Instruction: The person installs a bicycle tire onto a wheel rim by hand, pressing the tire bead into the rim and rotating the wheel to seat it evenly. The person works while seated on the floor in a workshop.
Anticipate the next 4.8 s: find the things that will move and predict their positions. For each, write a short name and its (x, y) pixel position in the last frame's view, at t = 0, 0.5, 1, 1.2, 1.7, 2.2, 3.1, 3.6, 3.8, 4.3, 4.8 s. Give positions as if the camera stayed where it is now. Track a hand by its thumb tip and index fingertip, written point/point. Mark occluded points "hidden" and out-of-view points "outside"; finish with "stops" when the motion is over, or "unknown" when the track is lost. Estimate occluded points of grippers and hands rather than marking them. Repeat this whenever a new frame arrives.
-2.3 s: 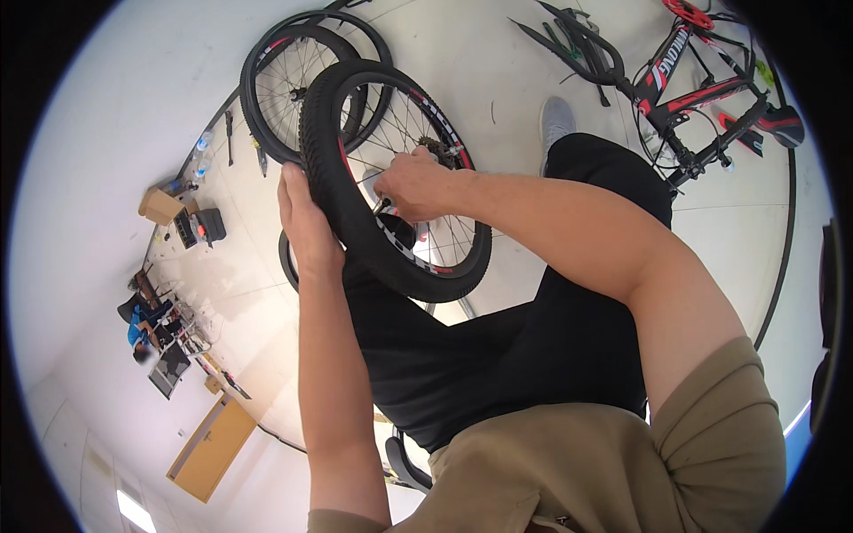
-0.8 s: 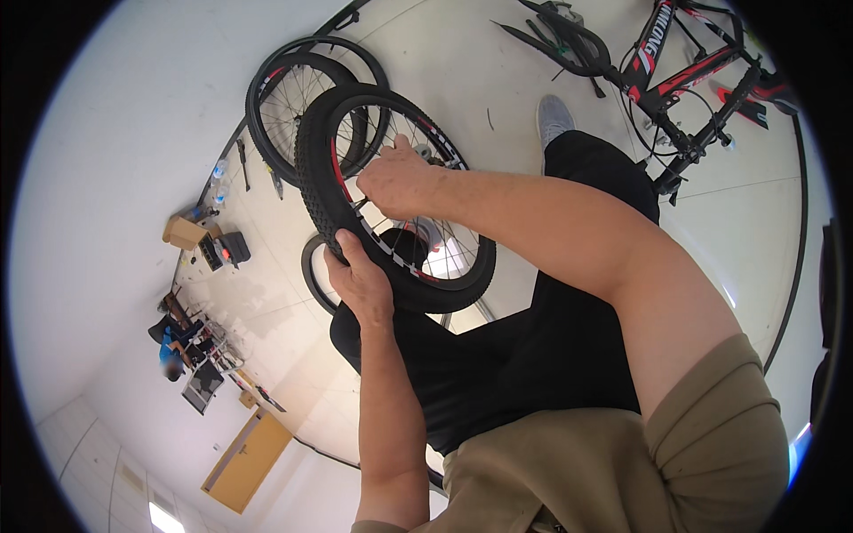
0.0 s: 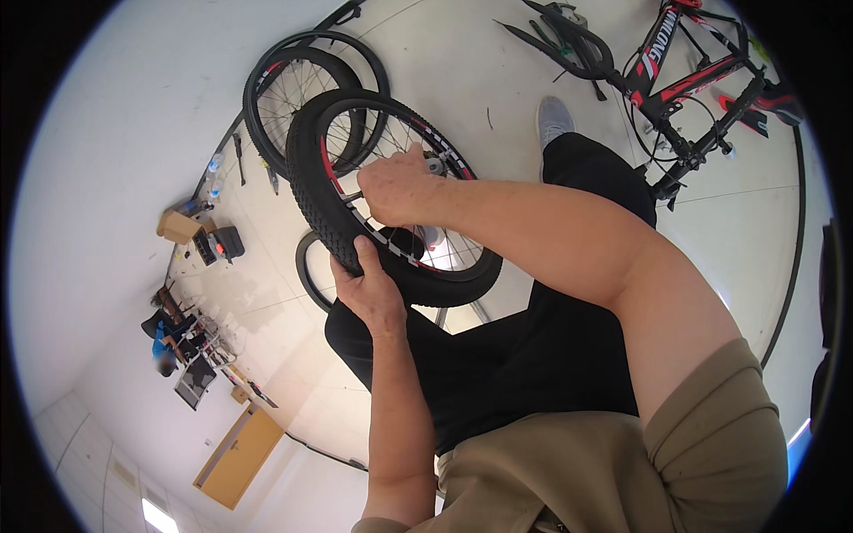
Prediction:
small tire prying tool: (356, 196) (354, 197) (354, 189) (355, 185) (363, 202) (365, 205) (367, 217) stops
left hand: (359, 235)/(356, 233) (350, 243)/(353, 237) (347, 242)/(352, 234) (347, 236)/(351, 231) (341, 237)/(346, 229) (344, 236)/(352, 229) (316, 247)/(369, 228) (327, 251)/(378, 243) (329, 256)/(379, 244) (329, 256)/(374, 239) (345, 198)/(358, 206)
right hand: (393, 205)/(384, 196) (402, 212)/(390, 199) (396, 197)/(394, 191) (399, 192)/(397, 185) (412, 208)/(406, 197) (410, 209)/(401, 206) (392, 224)/(381, 218) (391, 212)/(376, 211) (394, 221)/(379, 216) (397, 218)/(390, 216) (400, 217)/(395, 220)

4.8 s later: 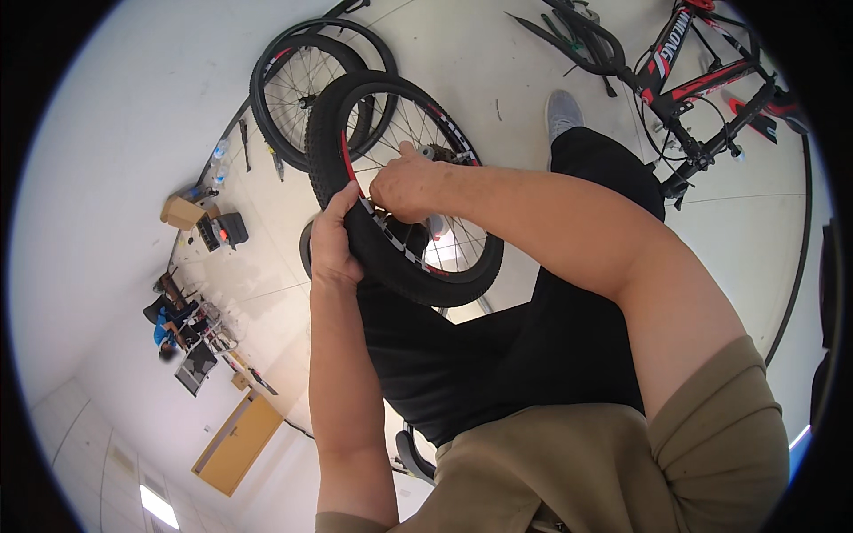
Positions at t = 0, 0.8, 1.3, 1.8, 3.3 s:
bicycle wheel with black tire and sprockets: (404, 188) (404, 184) (396, 178) (393, 172) (399, 188)
left hand: (352, 183)/(365, 192) (349, 160)/(353, 175) (326, 135)/(338, 155) (313, 168)/(331, 173) (331, 163)/(356, 175)
right hand: (407, 205)/(401, 207) (419, 226)/(416, 223) (413, 210)/(409, 204) (410, 201)/(409, 195) (389, 201)/(389, 196)

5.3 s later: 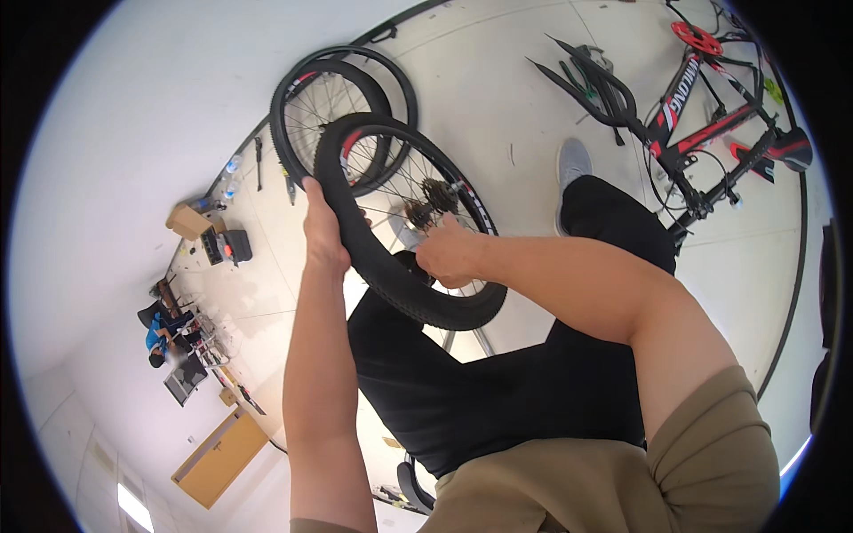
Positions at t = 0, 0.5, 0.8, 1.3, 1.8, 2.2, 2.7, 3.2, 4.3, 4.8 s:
bicycle wheel with black tire and sprockets: (411, 220) (412, 224) (416, 228) (425, 235) (432, 245) (404, 212) (408, 218) (411, 218) (414, 223) (420, 229)
small tire prying tool: hidden (412, 260) (409, 255) (397, 234) (396, 242) (395, 250) (392, 261) stops
left hand: (310, 176)/(351, 192) (313, 192)/(353, 208) (321, 201)/(361, 213) (340, 227)/(378, 230) (356, 260)/(393, 257) (368, 291)/(382, 273) (348, 215)/(339, 220) (334, 219)/(348, 222) (336, 237)/(355, 238) (341, 259)/(370, 253)
right hand: (446, 273)/(444, 267) (433, 266)/(432, 259) (428, 257)/(429, 251) (423, 236)/(418, 230) (410, 248)/(412, 249) (416, 263)/(411, 247) (417, 277)/(414, 263) (418, 266)/(415, 257) (414, 266)/(413, 256) (420, 271)/(423, 267)

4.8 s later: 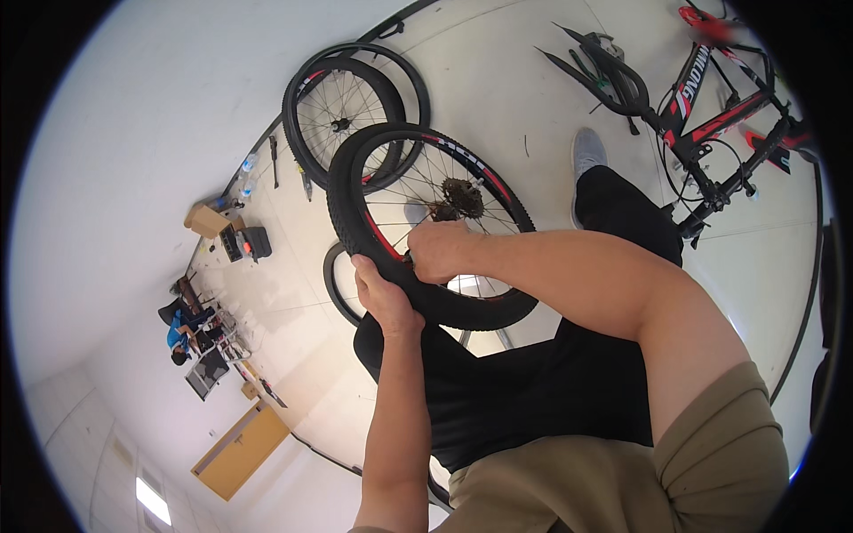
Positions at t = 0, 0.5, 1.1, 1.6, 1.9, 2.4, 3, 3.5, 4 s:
bicycle wheel with black tire and sprockets: (432, 225) (437, 231) (443, 240) (422, 221) (419, 218) (422, 220) (430, 217) (430, 225) (424, 224)
left hand: (354, 256)/(383, 250) (367, 273)/(391, 264) (367, 219)/(373, 226) (389, 239)/(380, 238) (361, 221)/(370, 231) (363, 222)/(373, 228) (386, 204)/(394, 214) (368, 233)/(392, 238) (352, 241)/(382, 242)
right hand: (433, 267)/(437, 262) (427, 266)/(426, 253) (446, 255)/(443, 253) (460, 277)/(458, 273) (449, 282)/(446, 274) (445, 278)/(448, 269) (458, 234)/(447, 225) (450, 261)/(452, 247) (441, 269)/(442, 256)

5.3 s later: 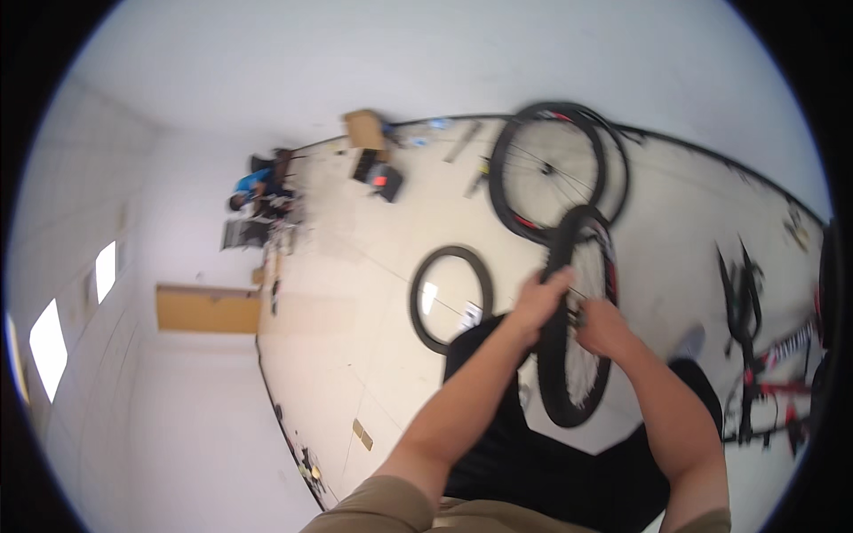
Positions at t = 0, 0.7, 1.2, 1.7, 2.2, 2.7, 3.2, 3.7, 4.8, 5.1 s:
bicycle wheel with black tire and sprockets: (578, 314) (599, 278) (600, 285) (594, 288) (593, 289) (595, 291) (598, 293) (595, 301) (596, 303) (599, 307)
small tire prying tool: hidden hidden (566, 313) (563, 311) (562, 310) (565, 302) (570, 291) (564, 312) (568, 302) (571, 294)
left hand: (566, 269)/(559, 278) (580, 263)/(573, 266) (558, 256)/(563, 276) (549, 256)/(557, 274) (547, 260)/(552, 274) (551, 265)/(559, 281) (556, 271)/(563, 290) (545, 303)/(556, 310) (567, 255)/(563, 272) (565, 254)/(569, 270)
right hand: (582, 331)/(582, 319) (585, 333)/(590, 323) (576, 347)/(573, 337) (569, 338)/(567, 332) (575, 332)/(574, 322) (576, 325)/(572, 316) (578, 314)/(581, 301) (579, 338)/(578, 329) (577, 333)/(579, 322) (583, 324)/(579, 315)

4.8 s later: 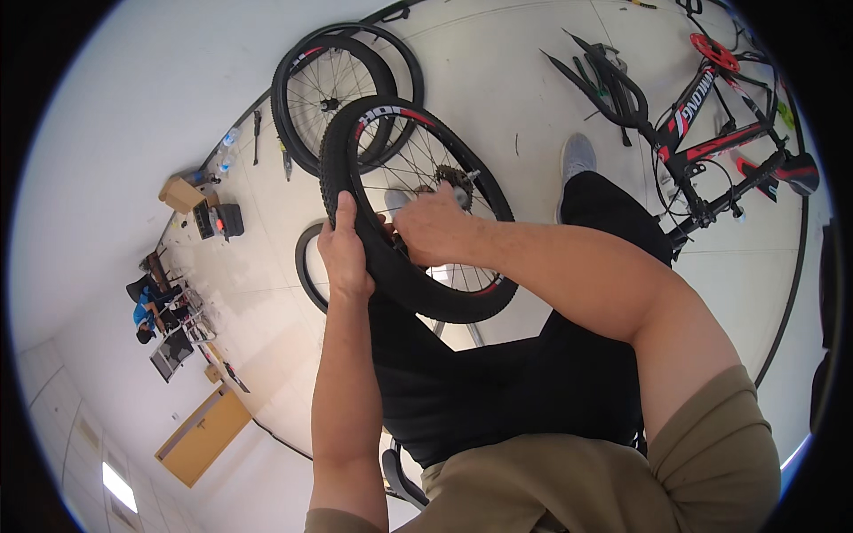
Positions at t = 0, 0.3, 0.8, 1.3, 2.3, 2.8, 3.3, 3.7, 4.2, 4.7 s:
bicycle wheel with black tire and sprockets: (417, 208) (422, 209) (423, 208) (425, 216) (436, 211) (426, 215) (431, 215) stops
small tire prying tool: (391, 228) (384, 220) (398, 222) (435, 231) (461, 248) (473, 264) (474, 264) (470, 254) (467, 250) (468, 242)
left hand: (345, 192)/(361, 207) (344, 192)/(364, 201) (366, 188)/(362, 195) (384, 203)/(386, 208) (417, 251)/(418, 242) (406, 242)/(392, 236) (412, 253)/(398, 236) (412, 247)/(398, 234) (415, 249)/(409, 237) (426, 255)/(415, 236)
right hand: (421, 248)/(418, 236) (418, 237)/(410, 231) (425, 221)/(408, 218) (450, 244)/(449, 221) (481, 256)/(472, 240) (494, 271)/(484, 254) (486, 274)/(474, 258) (481, 261)/(473, 247) (484, 251)/(474, 243) (481, 249)/(477, 237)

